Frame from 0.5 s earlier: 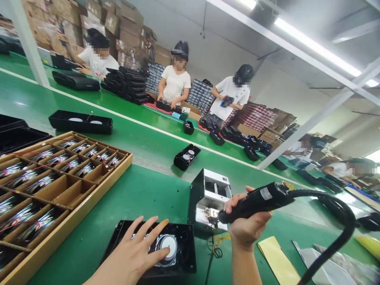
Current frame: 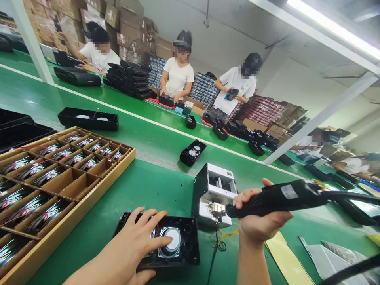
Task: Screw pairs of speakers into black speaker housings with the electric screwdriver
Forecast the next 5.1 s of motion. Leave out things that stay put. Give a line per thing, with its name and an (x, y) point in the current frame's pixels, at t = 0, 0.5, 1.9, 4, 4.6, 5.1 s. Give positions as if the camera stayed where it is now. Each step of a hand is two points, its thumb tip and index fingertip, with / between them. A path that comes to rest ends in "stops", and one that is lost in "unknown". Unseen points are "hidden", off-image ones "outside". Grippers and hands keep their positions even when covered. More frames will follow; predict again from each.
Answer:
black electric screwdriver: (274, 199) (267, 196) hidden hidden (265, 218) (243, 221)
left hand: (141, 268)/(170, 242) (143, 264)/(171, 242) (155, 272)/(171, 243) (152, 276)/(169, 239) (148, 272)/(167, 239) (149, 274)/(166, 238)
right hand: (300, 216)/(261, 180) (290, 213)/(253, 184) unknown

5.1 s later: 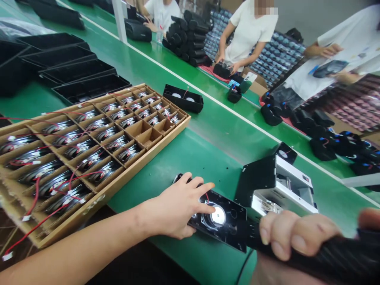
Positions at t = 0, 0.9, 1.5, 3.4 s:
black electric screwdriver: (353, 253) (281, 226) (281, 228) hidden

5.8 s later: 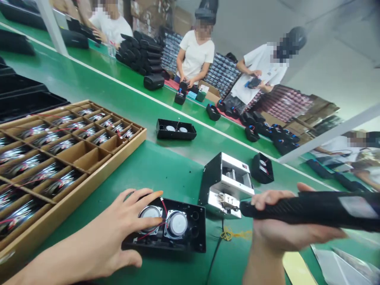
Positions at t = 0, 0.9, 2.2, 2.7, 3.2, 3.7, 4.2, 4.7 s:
black electric screwdriver: (315, 209) hidden (225, 222) (217, 238) (322, 243) (307, 200) (309, 221) hidden
left hand: (138, 254)/(161, 222) (146, 248)/(167, 230) (153, 256)/(165, 232) (154, 257)/(168, 236) (136, 245)/(162, 222) (137, 245)/(154, 226) (135, 251)/(155, 229) (143, 260)/(157, 229)

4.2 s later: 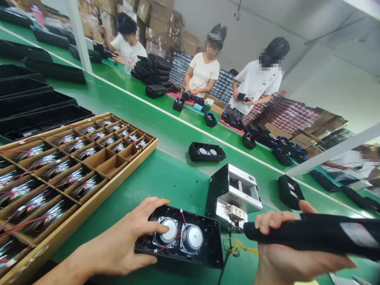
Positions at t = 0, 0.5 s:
left hand: (147, 256)/(166, 236) (154, 266)/(168, 235)

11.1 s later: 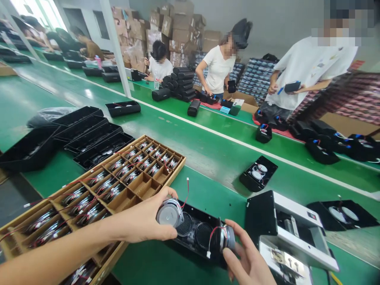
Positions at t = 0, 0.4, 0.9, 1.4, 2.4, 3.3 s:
round silver speaker with red wire: (169, 214) (173, 206) (175, 209) (175, 211) (174, 210) (186, 226)
round silver speaker with red wire: (227, 239) (210, 230) (205, 232) (204, 231) (203, 230) (207, 232)
left hand: (174, 236)/(175, 207) (173, 216)/(178, 201) (173, 218)/(183, 203) (173, 220)/(182, 207) (172, 218)/(181, 205) (177, 231)/(189, 224)
right hand: (225, 241)/(224, 224) (215, 242)/(216, 223) (209, 236)/(208, 224) (205, 237)/(205, 224) (205, 236)/(206, 221) (213, 243)/(204, 234)

